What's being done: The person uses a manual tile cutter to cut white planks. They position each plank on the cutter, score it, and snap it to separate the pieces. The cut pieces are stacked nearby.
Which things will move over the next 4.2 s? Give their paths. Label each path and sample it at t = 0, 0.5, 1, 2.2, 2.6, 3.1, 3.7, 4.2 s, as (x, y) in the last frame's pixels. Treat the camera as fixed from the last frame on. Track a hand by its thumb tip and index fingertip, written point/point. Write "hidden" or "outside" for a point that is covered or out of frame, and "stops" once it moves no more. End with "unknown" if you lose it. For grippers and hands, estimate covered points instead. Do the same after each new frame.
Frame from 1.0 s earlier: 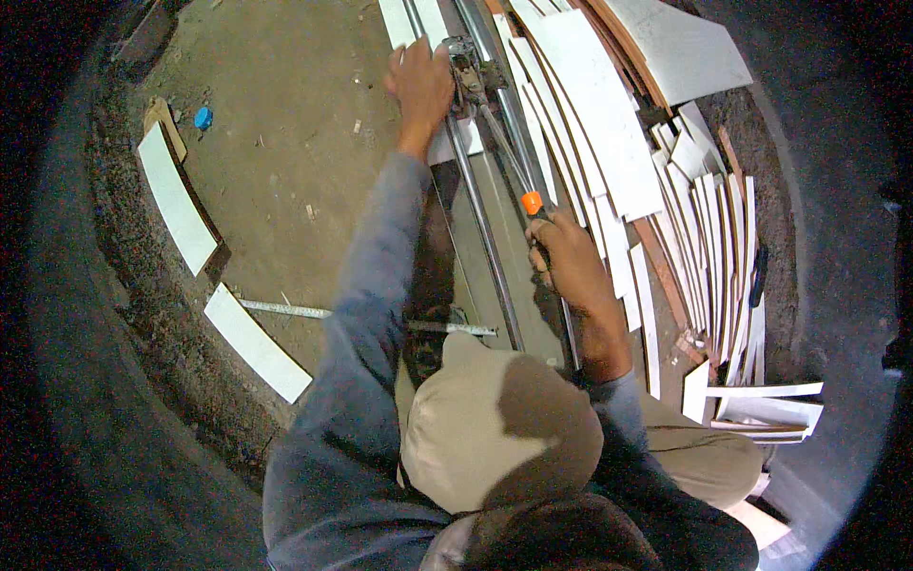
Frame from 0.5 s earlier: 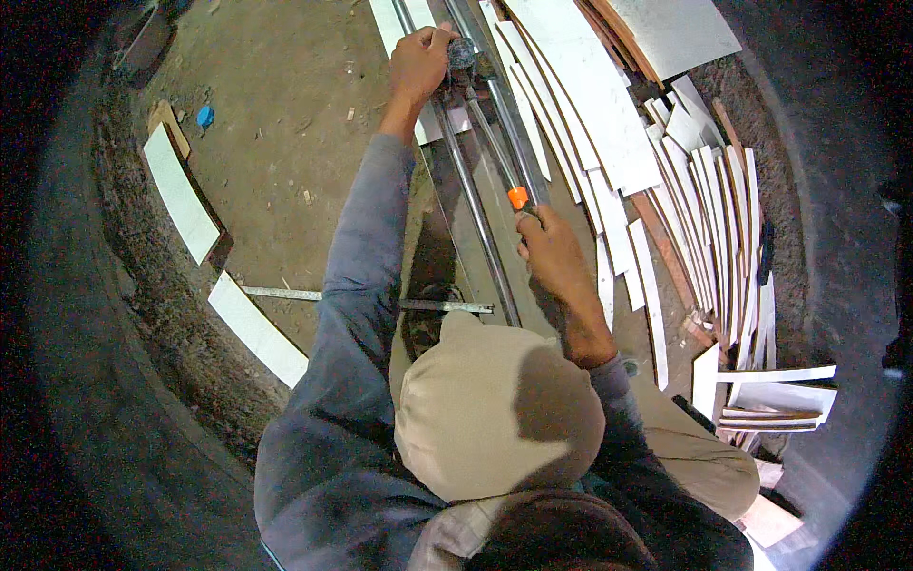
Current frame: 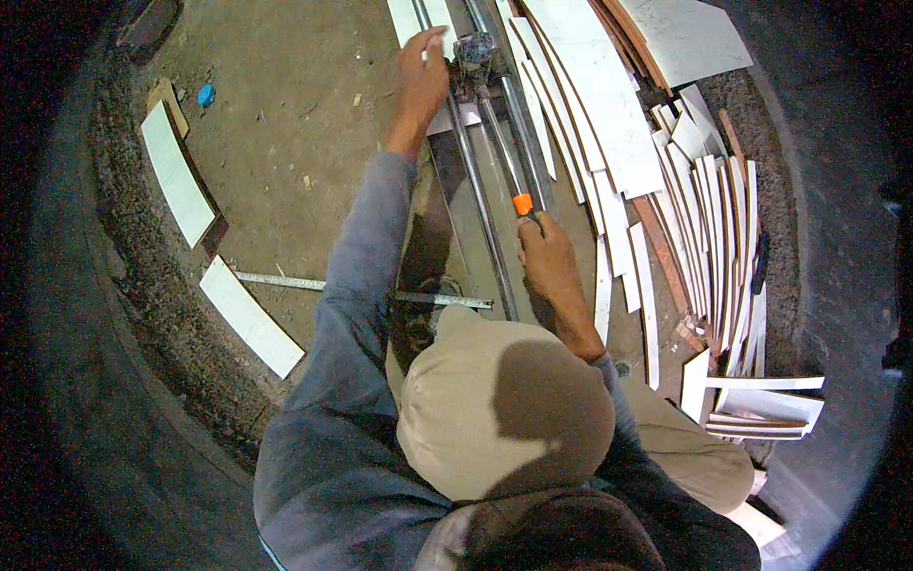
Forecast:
white tile plank: (432, 50) (433, 55) (425, 42) (428, 34) (427, 34) (427, 35) (426, 34) (425, 28)
tile cutter sliding handle with orange trim: (522, 203) (520, 195) (459, 6) outside outside outside outside outside
left hand: (440, 42)/(441, 32) (454, 140)/(414, 110) (457, 146)/(416, 113) (462, 142)/(421, 111) (460, 143)/(420, 111) (459, 142)/(419, 111) (460, 140)/(419, 110) (487, 133)/(430, 97)
right hand: (520, 226)/(523, 229) (516, 210)/(525, 210) (459, 14)/(467, 36) outside outside outside outside outside

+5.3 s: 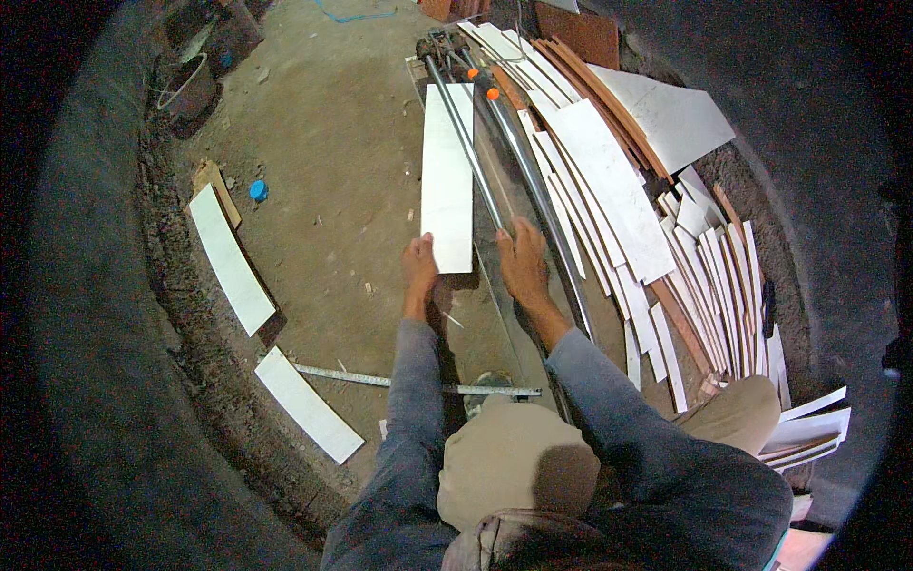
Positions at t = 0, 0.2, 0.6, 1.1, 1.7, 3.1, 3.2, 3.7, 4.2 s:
white tile plank: (448, 177) (420, 211) (422, 190) (629, 167) (612, 167) (614, 199) stops
left hand: (427, 233)/(432, 243) (394, 282)/(405, 288) (432, 344)/(430, 339) (564, 309)/(549, 275) (555, 307)/(549, 279) (513, 295)/(502, 274) (512, 293)/(502, 274) (507, 300)/(528, 288) (499, 299)/(484, 284)
right hand: (500, 233)/(513, 221) (477, 269)/(487, 244) (416, 294)/(474, 234) (618, 248)/(649, 210) (620, 232)/(641, 196) (681, 420)/(685, 416) (683, 419)/(686, 416) (659, 493)/(663, 495) (704, 464)/(733, 433)

